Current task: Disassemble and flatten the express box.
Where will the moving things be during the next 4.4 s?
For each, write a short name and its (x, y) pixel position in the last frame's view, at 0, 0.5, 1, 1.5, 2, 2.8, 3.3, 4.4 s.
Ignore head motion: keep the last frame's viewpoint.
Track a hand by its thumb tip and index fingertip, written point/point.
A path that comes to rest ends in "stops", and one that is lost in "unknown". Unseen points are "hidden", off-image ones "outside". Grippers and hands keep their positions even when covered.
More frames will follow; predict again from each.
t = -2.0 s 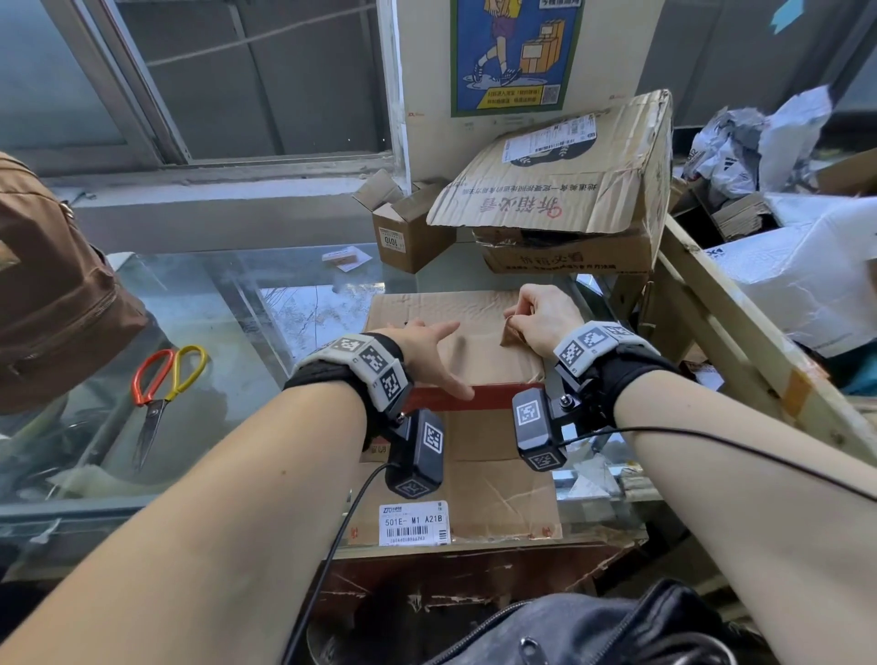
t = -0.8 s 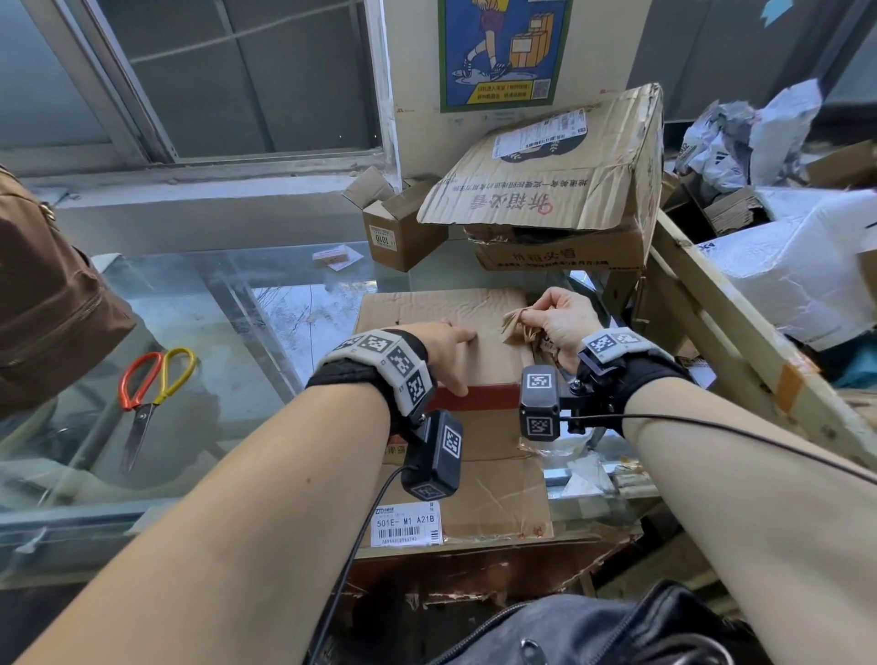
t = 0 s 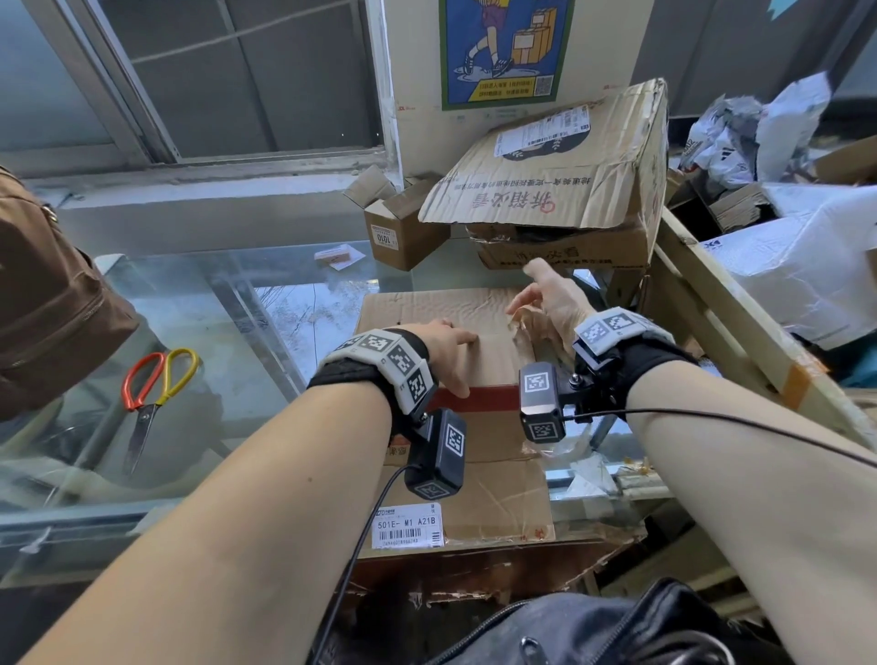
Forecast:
cardboard box with red stripe: (459, 398) (460, 396) (460, 395) (461, 397) (460, 395) (461, 398) (458, 396) (418, 343)
left hand: (464, 396)/(471, 332) (465, 396)/(471, 333) (465, 396)/(469, 332) (466, 395)/(471, 332) (466, 395)/(471, 333) (468, 395)/(473, 332) (470, 400)/(452, 337) (388, 301)/(407, 303)
right hand: (519, 270)/(510, 314) (487, 327)/(526, 300) (505, 328)/(518, 325) (519, 307)/(515, 299) (539, 303)/(544, 314) (547, 337)/(560, 333) (600, 334)/(585, 344) (501, 290)/(519, 271)

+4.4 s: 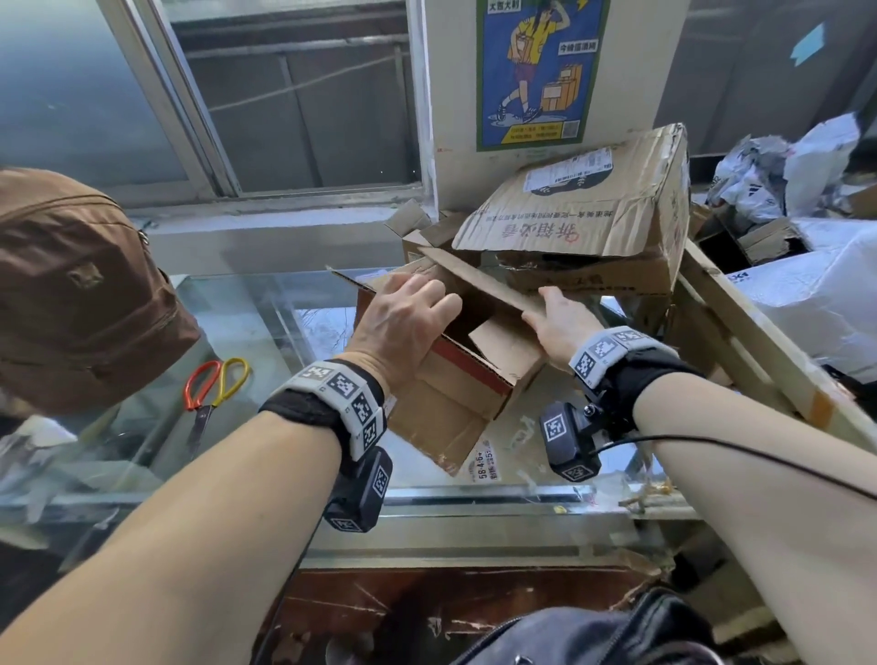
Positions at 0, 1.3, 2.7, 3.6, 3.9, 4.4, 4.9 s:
cardboard box with red stripe: (449, 357) (449, 247) (419, 268) (444, 310) (444, 300) (427, 275) (445, 313)
left hand: (425, 317)/(442, 318) (419, 322)/(445, 315) (375, 358)/(373, 379) (364, 314)/(397, 231) (344, 317)/(373, 258) (342, 314)/(374, 266) (447, 346)/(440, 317)
right hand: (527, 311)/(545, 295) (571, 258)/(557, 285) (445, 269)/(523, 207) (536, 259)/(533, 268) (543, 277)/(534, 288) (518, 297)/(502, 305) (510, 285)/(514, 307)

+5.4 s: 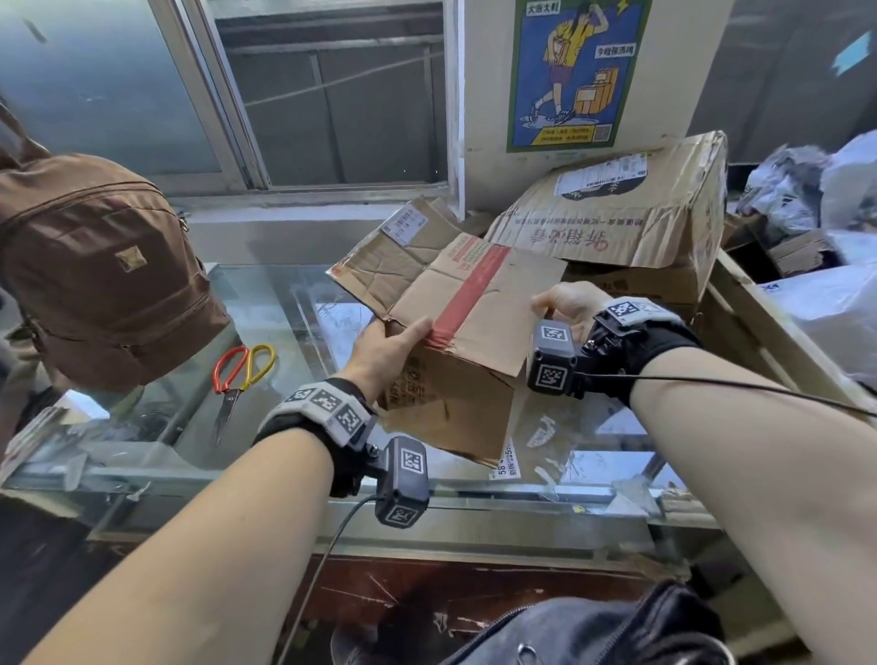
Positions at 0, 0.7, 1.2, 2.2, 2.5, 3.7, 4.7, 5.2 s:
cardboard box with red stripe: (455, 329) (487, 332) (483, 328) (484, 338) (482, 350) (455, 370) (456, 369) (458, 352)
left hand: (428, 315)/(408, 323) (486, 353)/(474, 322) (530, 356)/(481, 316) (508, 391)/(464, 356) (465, 376)/(409, 395) (418, 421)/(399, 414) (432, 372)/(425, 364) (434, 353)/(437, 347)
right hand: (525, 301)/(526, 313) (540, 313)/(551, 294) (534, 295)/(564, 311) (556, 286)/(581, 291) (544, 310)/(568, 303) (522, 412)/(519, 381) (461, 395)/(471, 401) (436, 392)/(448, 402)

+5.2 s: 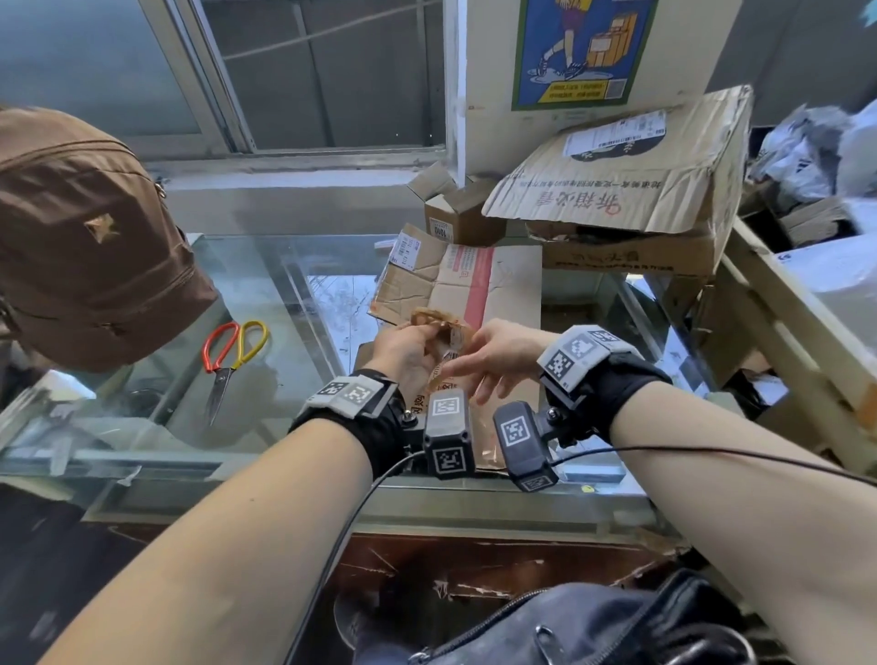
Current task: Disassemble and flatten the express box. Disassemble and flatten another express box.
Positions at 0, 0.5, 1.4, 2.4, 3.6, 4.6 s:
cardboard box with red stripe: (463, 329) (451, 334) (460, 340) (471, 329) (463, 321) (482, 299)
large printed cardboard box: (633, 185) (633, 185) (633, 185) (632, 178) (609, 188) (654, 209)
left hand: (437, 330)/(440, 323) (468, 356)/(434, 320) (487, 404)/(485, 361) (533, 330)/(508, 291) (627, 383)/(622, 347) (541, 296)/(546, 224)
right hand: (441, 372)/(453, 382) (463, 327)/(480, 335) (495, 366)/(507, 371) (663, 186)/(662, 183) (696, 106)/(685, 112) (606, 291)/(618, 263)

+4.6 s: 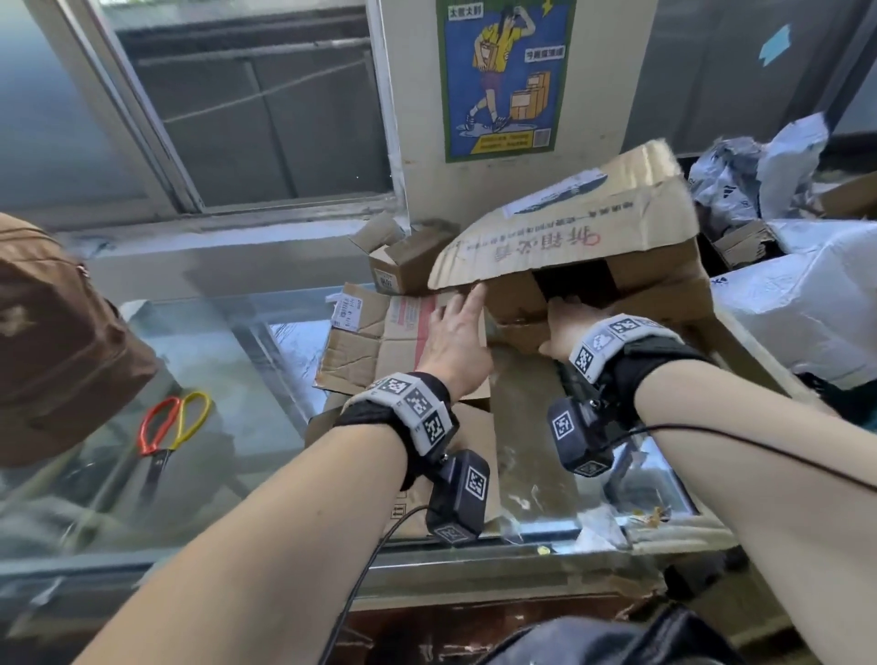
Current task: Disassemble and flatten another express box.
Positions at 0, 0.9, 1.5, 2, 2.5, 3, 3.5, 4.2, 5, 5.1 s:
cardboard box with red stripe: (404, 373) (434, 490) stops
large printed cardboard box: (582, 254) (557, 318) (515, 337) (516, 344) (519, 344) (520, 335) (521, 344) (519, 343) (510, 355) (509, 356)
left hand: (478, 351)/(477, 279) (555, 286)/(537, 288) (511, 285)/(503, 300) (528, 287)/(513, 299) (523, 285)/(499, 305) (536, 277)/(500, 291) (542, 290)/(505, 305) (535, 285)/(498, 305) (507, 295)/(472, 306) (507, 297)/(475, 309)
right hand: (544, 338)/(555, 308) (573, 259)/(574, 270) (544, 331)/(546, 287) (567, 333)/(564, 316) (548, 321)/(548, 326) (549, 285)/(531, 290) (553, 337)/(547, 344) (555, 327)/(549, 333) (520, 356)/(522, 352) (519, 355)/(521, 351)

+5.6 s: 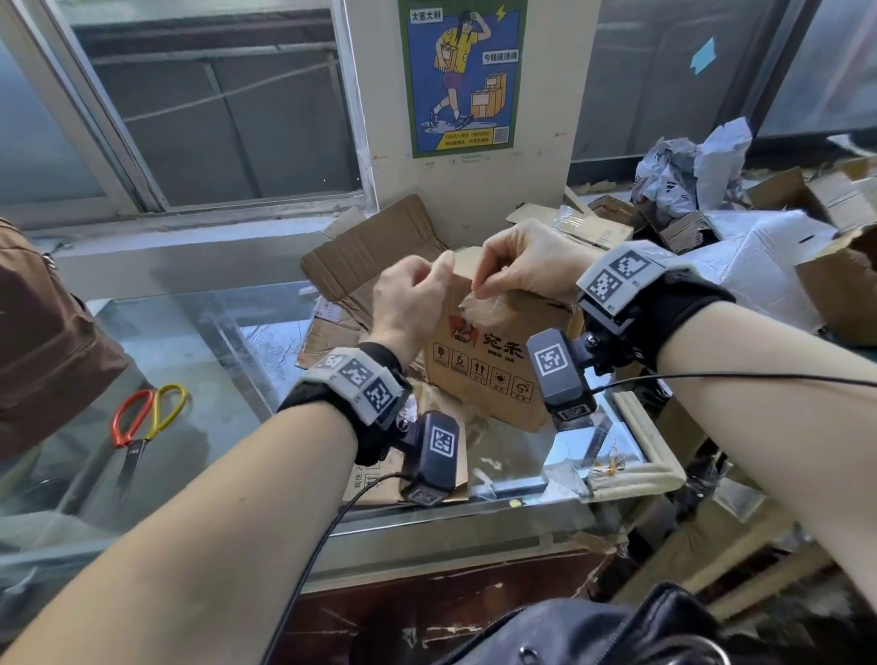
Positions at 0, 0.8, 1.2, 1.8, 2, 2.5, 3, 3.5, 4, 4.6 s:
large printed cardboard box: (473, 318) (476, 317) (476, 314) (478, 314) (478, 311) (479, 311) (478, 312) (478, 310) (479, 310) (477, 279)
left hand: (454, 251)/(451, 282) (445, 283)/(463, 305) (442, 278)/(457, 298) (459, 253)/(467, 283) (441, 249)/(446, 290) (477, 277)/(460, 266) (499, 285)/(473, 271) (509, 279)/(481, 282) (507, 282)/(486, 286) (472, 253)/(471, 240)
right hand: (474, 296)/(476, 291) (482, 303)/(473, 258) (484, 318)/(470, 268) (459, 287)/(464, 262) (460, 273)/(456, 274) (471, 250)/(468, 270) (478, 233)/(479, 261) (492, 228)/(484, 253) (525, 220)/(520, 227) (561, 174)/(545, 184)

